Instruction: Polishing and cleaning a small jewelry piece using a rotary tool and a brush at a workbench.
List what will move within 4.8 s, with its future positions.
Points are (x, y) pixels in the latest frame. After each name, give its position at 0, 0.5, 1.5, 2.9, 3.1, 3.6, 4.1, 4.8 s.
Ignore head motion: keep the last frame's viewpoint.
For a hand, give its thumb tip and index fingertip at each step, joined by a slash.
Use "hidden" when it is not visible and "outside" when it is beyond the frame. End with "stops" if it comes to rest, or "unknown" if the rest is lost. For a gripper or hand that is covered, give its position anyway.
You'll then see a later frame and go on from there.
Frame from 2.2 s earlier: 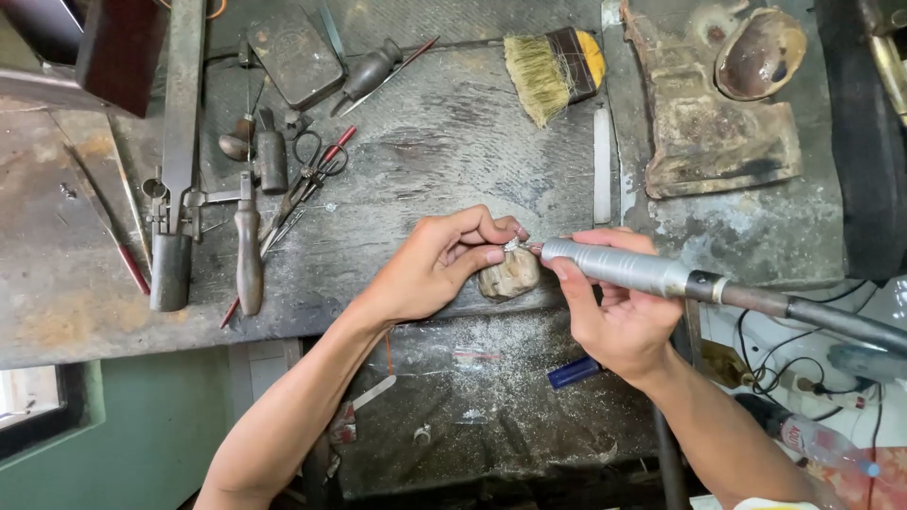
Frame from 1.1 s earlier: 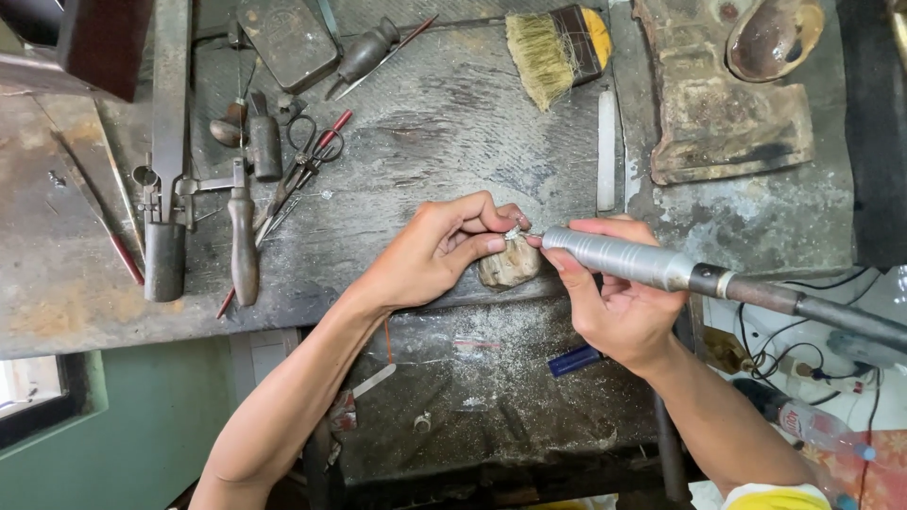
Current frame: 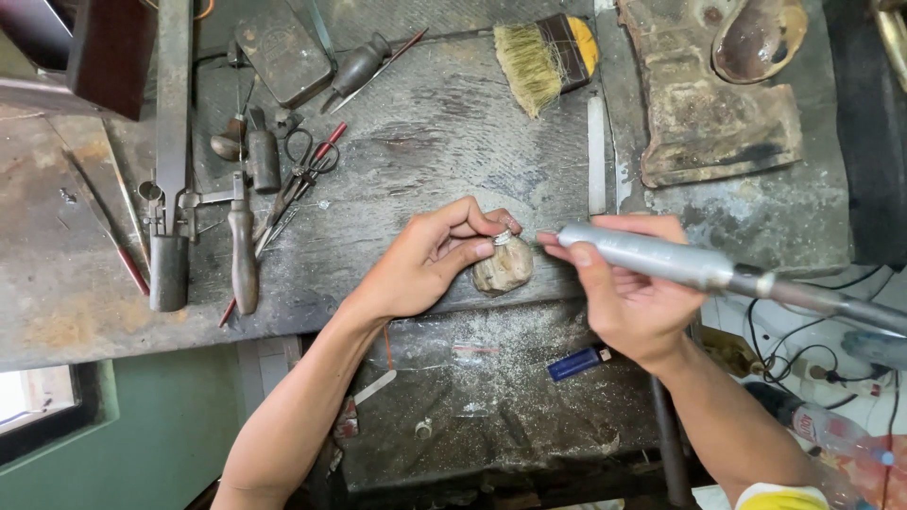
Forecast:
silver rotary tool handpiece: (663, 261) (739, 204) (647, 254) (622, 255) (624, 251) (627, 241) (627, 249) (629, 252)
right hand: (567, 244)/(589, 218) (660, 181)/(675, 180) (590, 252)/(610, 227) (541, 257)/(568, 229) (541, 256)/(568, 228) (543, 247)/(559, 222) (544, 252)/(567, 225) (545, 255)/(568, 229)

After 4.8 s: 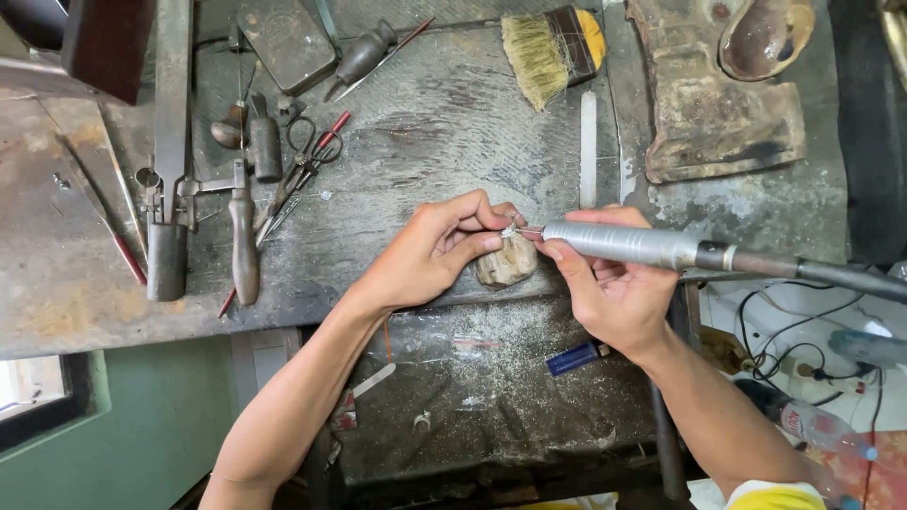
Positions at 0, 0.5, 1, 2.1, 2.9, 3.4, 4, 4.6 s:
silver rotary tool handpiece: (636, 245) (671, 255) (654, 251) (634, 238) (634, 241) (665, 261) (655, 265) (668, 263)
small silver ring: (509, 232) (509, 229) (510, 229) (510, 230) (510, 233) (509, 231) (506, 231) (492, 207)
left hand: (500, 240)/(494, 237) (497, 234)/(500, 230) (501, 239)/(501, 231) (501, 238)/(501, 234) (502, 240)/(504, 234) (500, 238)/(502, 232) (500, 245)/(501, 228) (477, 204)/(489, 194)
right hand: (551, 248)/(575, 221) (601, 250)/(618, 215) (585, 248)/(604, 226) (557, 238)/(588, 214) (556, 241)/(575, 221) (593, 244)/(608, 224) (575, 248)/(593, 220) (589, 249)/(609, 216)

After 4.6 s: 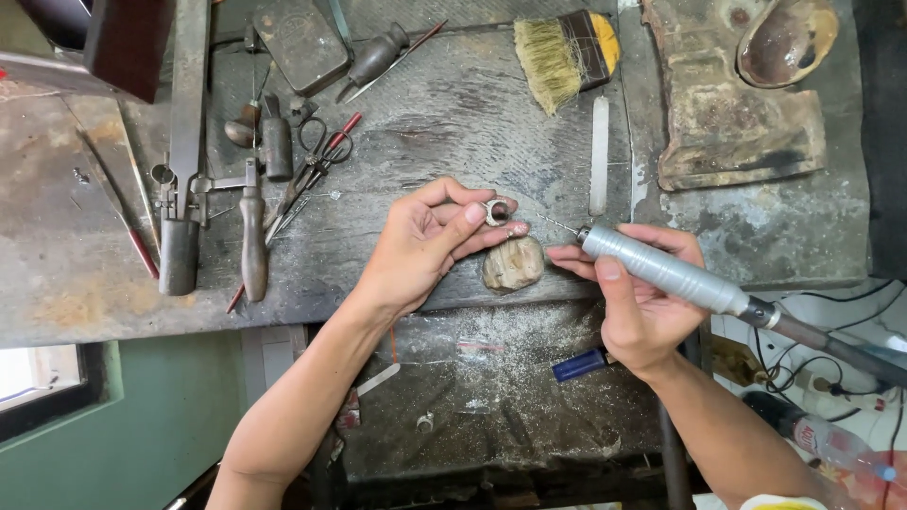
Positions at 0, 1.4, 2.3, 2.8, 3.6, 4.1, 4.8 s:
silver rotary tool handpiece: (675, 275) (627, 300) (688, 254) (663, 278) (644, 271) (648, 268) (741, 233)
small silver ring: (497, 213) (510, 232) (518, 237) stops
left hand: (482, 209)/(494, 200) (493, 219)/(503, 222) (511, 251)/(520, 226) (512, 251)/(513, 236) (510, 248)/(506, 247) (510, 249)/(506, 248) (503, 243)/(506, 244)
right hand: (594, 258)/(615, 225) (561, 294)/(577, 259) (660, 243)/(671, 215) (605, 255)/(631, 237) (570, 252)/(585, 236) (570, 253)/(583, 237) (659, 203)/(673, 195)

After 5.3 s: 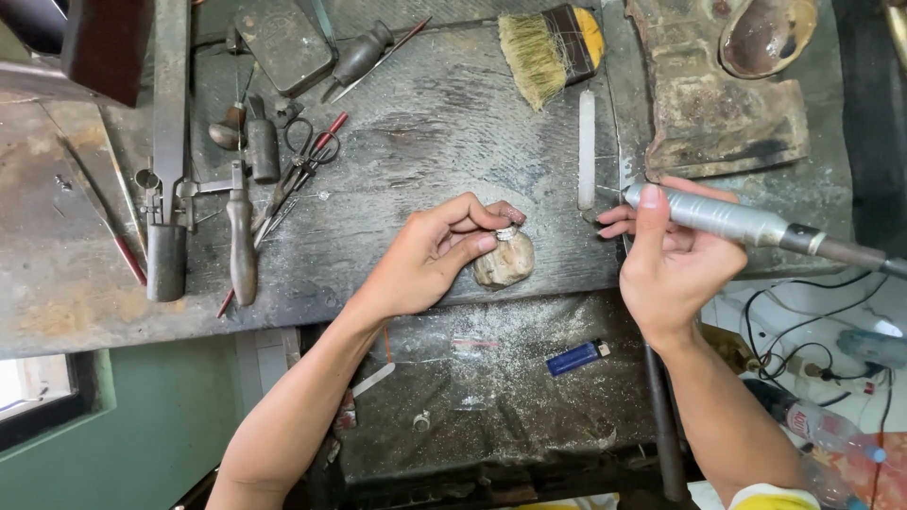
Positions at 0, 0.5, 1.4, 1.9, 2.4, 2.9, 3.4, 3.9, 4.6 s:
silver rotary tool handpiece: (723, 218) (665, 262) (640, 272) (639, 273) (637, 264) (633, 269) (633, 266) (632, 268) (659, 265)
right hand: (646, 190)/(659, 186) (607, 256)/(637, 233) (576, 255)/(600, 236) (578, 257)/(602, 240) (559, 250)/(580, 228) (560, 257)/(581, 238) (561, 256)/(576, 235) (555, 256)/(571, 236) (575, 248)/(581, 223)

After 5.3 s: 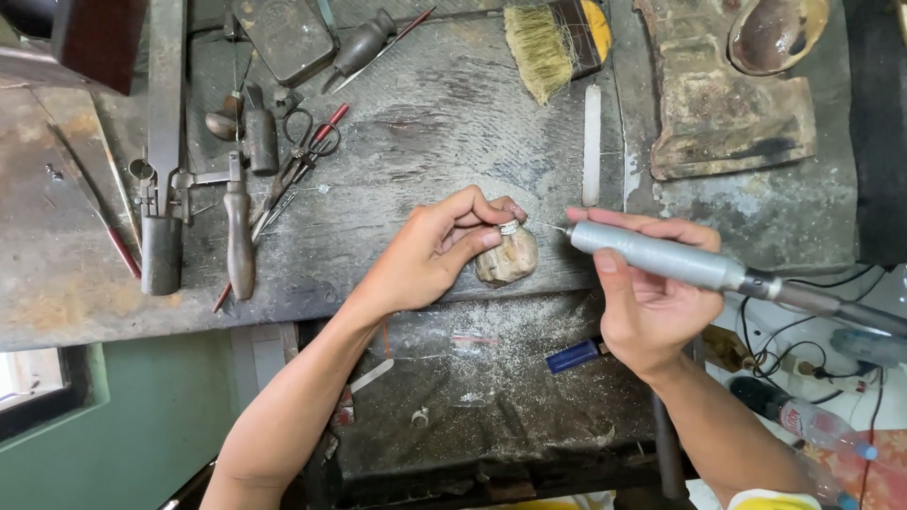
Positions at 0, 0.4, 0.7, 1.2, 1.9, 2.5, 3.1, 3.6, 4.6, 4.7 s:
silver rotary tool handpiece: (669, 259) (653, 257) (648, 254) (645, 242) (635, 259) (644, 255) (629, 263) stops
right hand: (597, 250)/(638, 231) (592, 254)/(633, 231) (584, 252)/(627, 229) (575, 243)/(600, 219) (563, 251)/(588, 223) (586, 242)/(608, 221) (565, 247)/(583, 218) (558, 243)/(574, 218) (558, 247)/(566, 225) (560, 245)/(566, 227)

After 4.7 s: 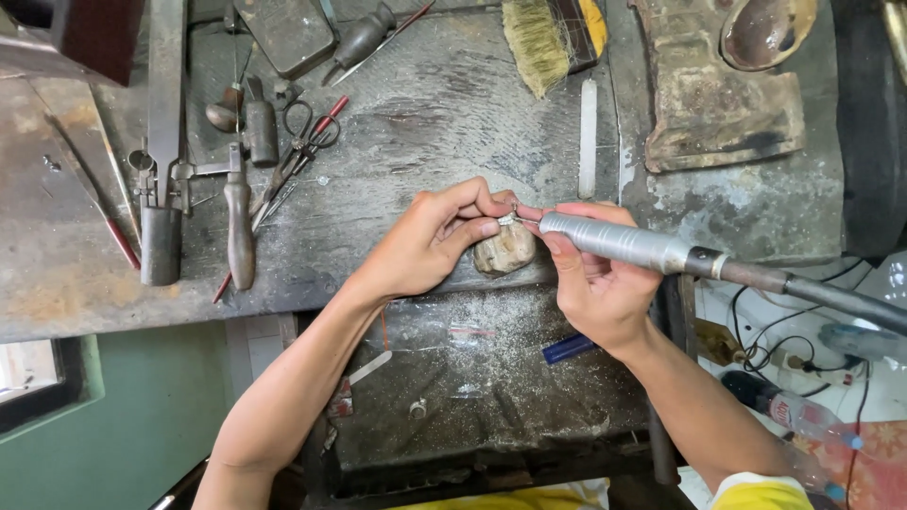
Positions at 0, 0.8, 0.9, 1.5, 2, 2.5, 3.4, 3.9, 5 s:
silver rotary tool handpiece: (629, 245) (714, 194) (721, 199) (649, 244) (637, 240) (634, 231) (660, 240) (644, 246) (768, 200)
right hand: (559, 233)/(564, 215) (642, 174)/(652, 163) (652, 176)/(663, 167) (579, 238)/(603, 218) (555, 235)/(582, 210) (547, 232)/(567, 211) (579, 226)/(595, 211) (574, 230)/(590, 214) (692, 172)/(711, 147)

